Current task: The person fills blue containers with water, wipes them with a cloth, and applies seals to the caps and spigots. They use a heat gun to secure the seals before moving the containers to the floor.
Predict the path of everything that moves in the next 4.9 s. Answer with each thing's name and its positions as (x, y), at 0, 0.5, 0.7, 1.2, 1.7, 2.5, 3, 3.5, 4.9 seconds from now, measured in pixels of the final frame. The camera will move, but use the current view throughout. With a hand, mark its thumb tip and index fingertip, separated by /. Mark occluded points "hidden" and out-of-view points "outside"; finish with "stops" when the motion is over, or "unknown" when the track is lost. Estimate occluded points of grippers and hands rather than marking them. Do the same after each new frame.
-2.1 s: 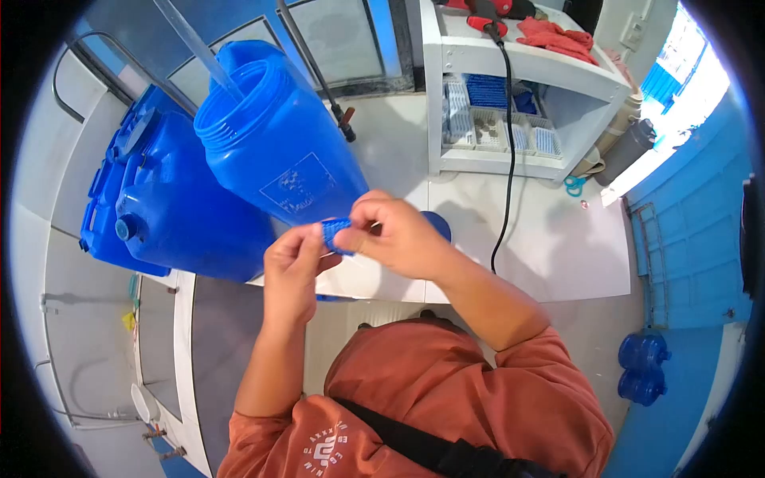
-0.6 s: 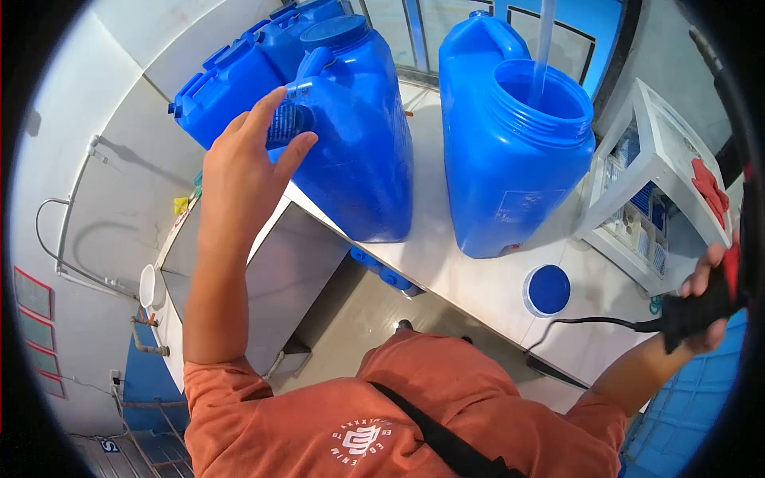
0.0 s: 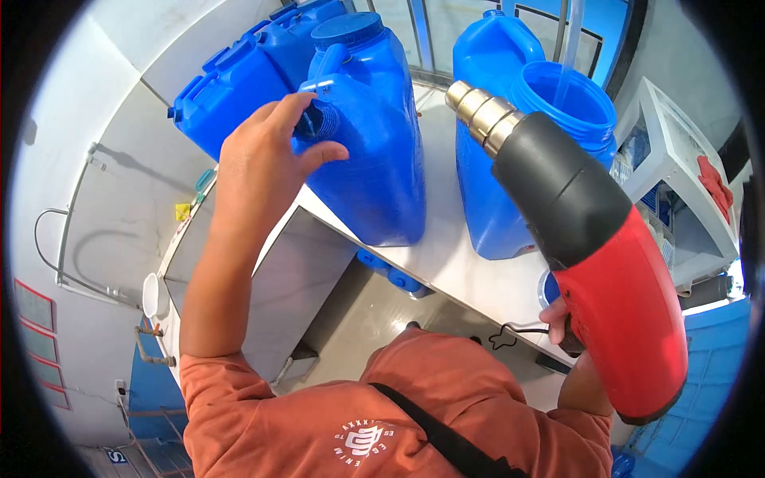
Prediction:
blue water container with a grey patch: (368, 137) (368, 137) (368, 137) (368, 137) (368, 137) (368, 137) (368, 137) (353, 129) (345, 127)
red and black heat gun: (586, 251) (556, 240) (517, 244) (515, 238) (508, 248) (696, 136) (704, 181) stops
round blue lid: (347, 29) (347, 29) (347, 29) (347, 29) (347, 29) (347, 29) (347, 29) (352, 26) (296, 74)
left hand: (337, 148)/(309, 95) (313, 142)/(324, 87) (292, 136)/(329, 75) (289, 138)/(303, 79) (310, 147)/(299, 88) (310, 136)/(300, 101) (302, 131)/(293, 95) (314, 83)/(307, 68) (548, 266)/(549, 238)
right hand: (589, 345)/(594, 264) (559, 333)/(541, 265) (518, 331)/(504, 277) (504, 330)/(489, 265) (490, 337)/(480, 268) (699, 149)/(702, 150) (661, 237)/(660, 238) (663, 235)/(664, 234) (544, 265)/(560, 261)

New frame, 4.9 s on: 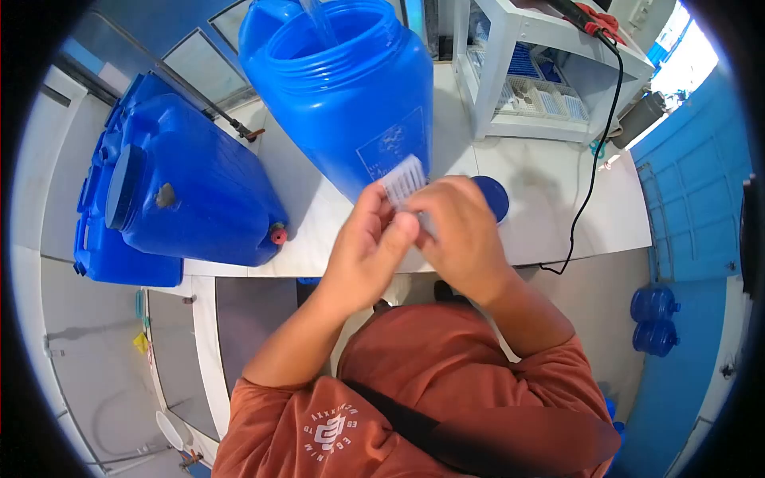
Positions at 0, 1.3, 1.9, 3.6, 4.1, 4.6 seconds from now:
blue water container with a grey patch: (197, 185) (197, 185) (197, 185) (197, 185) (197, 190) (170, 199)
red and black heat gun: (577, 14) outside (636, 35) (491, 214) outside outside
small white shrink seal: (404, 185) (320, 244) (279, 240) (276, 235) (276, 235) hidden
round blue lid: (123, 186) (123, 186) (123, 186) (123, 186) (122, 185) (128, 212)
left hand: (410, 214)/(402, 180) (311, 250)/(310, 252) (275, 241)/(276, 249) (223, 279)/(220, 277) (109, 129)/(127, 148) (85, 192)/(91, 178)
right hand: (416, 210)/(428, 197) outside (673, 52)/outside (504, 289)/(496, 232) outside (306, 242)/(304, 221)

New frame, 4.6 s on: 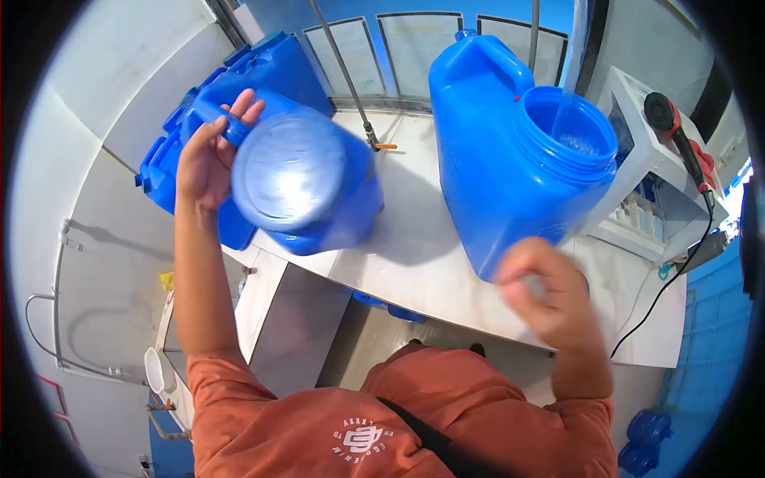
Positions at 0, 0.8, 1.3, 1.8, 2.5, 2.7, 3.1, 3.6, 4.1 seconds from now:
blue water container with a grey patch: (305, 173) (277, 137) (288, 117) (314, 174) (314, 148) (314, 151) (324, 151) (342, 165) (342, 165)
small blue shrink seal: hidden (348, 166) (348, 142) hidden hidden hidden hidden hidden hidden
small white shrink seal: hidden hidden hidden (374, 242) (372, 222) (373, 220) (384, 220) stops
round blue lid: (289, 170) (404, 214) (437, 271) (428, 241) (380, 111) (397, 192) (430, 257) (431, 261) (425, 267)
left hand: (220, 114)/(233, 103) (372, 191)/(377, 183) (379, 183)/(382, 173) (267, 74)/(276, 93) (326, 209)/(282, 176) (330, 205)/(283, 173) (326, 204)/(295, 186) (380, 233)/(381, 241) (384, 214)/(391, 233)
right hand: (502, 294)/(508, 276) (394, 238)/(423, 186) (432, 280)/(448, 247) (421, 255)/(429, 231) (375, 117)/(383, 113) (396, 206)/(403, 178) (426, 278)/(424, 255) (508, 314)/(505, 293) (631, 215)/(629, 210)

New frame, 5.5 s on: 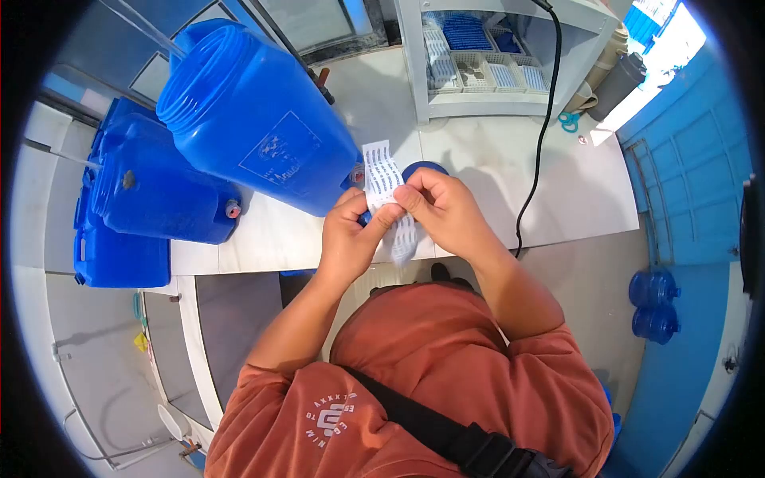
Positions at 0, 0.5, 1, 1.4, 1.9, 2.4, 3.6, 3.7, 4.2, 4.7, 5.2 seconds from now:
red and black heat gun: outside outside outside outside outside outside outside outside (369, 323) (387, 276) (378, 189)
round blue lid: (362, 215) (386, 233) (361, 211) (368, 223) (353, 218) (338, 225) (198, 230) (183, 226) (135, 219) (141, 224) (146, 245)
large white printed seal band: (387, 197) (402, 181) (355, 208) (331, 193) (347, 218) (288, 228) (202, 236) (196, 237) (159, 235) (161, 245) (179, 271)
left hand: (396, 207)/(394, 203) (358, 184)/(392, 199) (342, 239)/(336, 196) (318, 238)/(333, 193) (302, 260)/(323, 198) (319, 287)/(298, 200) (180, 285)/(183, 233) (165, 280)/(171, 233) (126, 282)/(118, 228) (129, 286)/(132, 227) (123, 289)/(122, 246)
right hand: (400, 196)/(409, 201) (395, 183)/(408, 181) (396, 191)/(398, 192) (379, 167)/(378, 147) (380, 172)/(363, 153) (384, 229)/(354, 157) outside outside (391, 280)/(380, 231) (376, 308)/(382, 282) (395, 288)/(382, 260)

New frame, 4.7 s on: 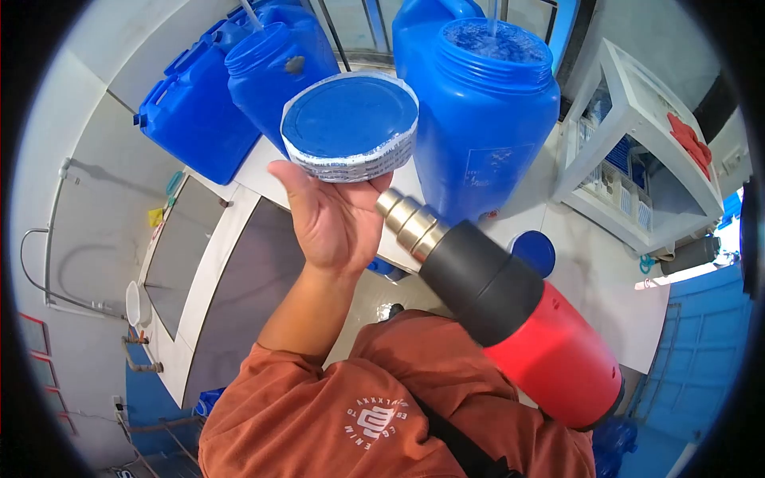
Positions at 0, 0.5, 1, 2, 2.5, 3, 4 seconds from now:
red and black heat gun: (520, 317) (574, 253) (564, 263) (554, 294) (688, 112) (664, 101) (664, 101)
round blue lid: (350, 119) (350, 147) (357, 170) (379, 180) (384, 193) stops
round blue lid with white seal: (532, 253) (532, 253) (532, 253) (532, 253) (532, 253) (480, 268) (516, 50)
large white printed seal band: (350, 159) (359, 202) (334, 163) (380, 206) (387, 209) stops
left hand: (265, 169)/(328, 113) (253, 167)/(311, 122) (365, 243)/(358, 135) (348, 179)/(359, 177) (528, 297)/(541, 256) (487, 302)/(482, 250) (563, 91)/(522, 24)
right hand: (515, 339)/(519, 320) (567, 332)/(550, 306) (592, 328)/(553, 291) (626, 294)/(601, 287) (682, 130)/(682, 121) (531, 108)/(520, 98) (529, 32)/(508, 33)

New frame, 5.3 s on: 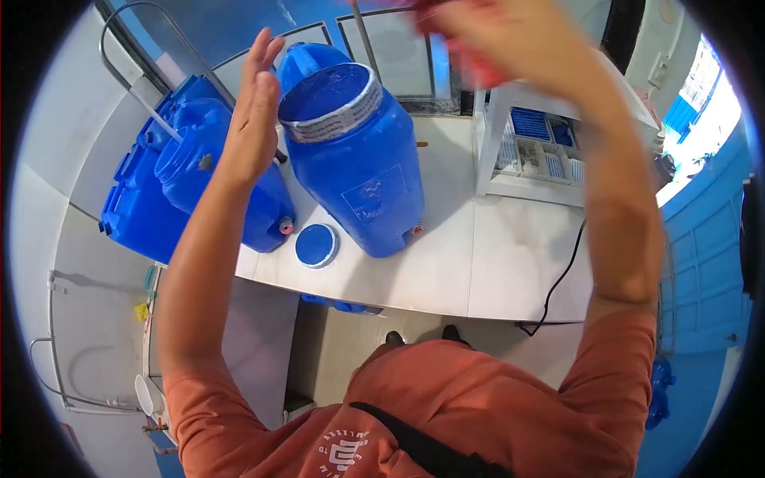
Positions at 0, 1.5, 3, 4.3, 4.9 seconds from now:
blue water container with a printed label: (355, 161) (352, 147) (387, 155) (387, 166) (440, 227)
round blue lid with white seal: (329, 99) (329, 99) (416, 103) (379, 107) (351, 190)
red cloth: (466, 42) (392, 171) (339, 187) (572, 34) (626, 102)
left hand: (265, 73)/(265, 34) (335, 73)/(339, 54) (335, 87)/(341, 70) (336, 89)/(333, 75) (375, 130)/(367, 116)
right hand: outside (383, 186)/(394, 154) (318, 222)/(309, 194) outside (486, 304)/(480, 278)

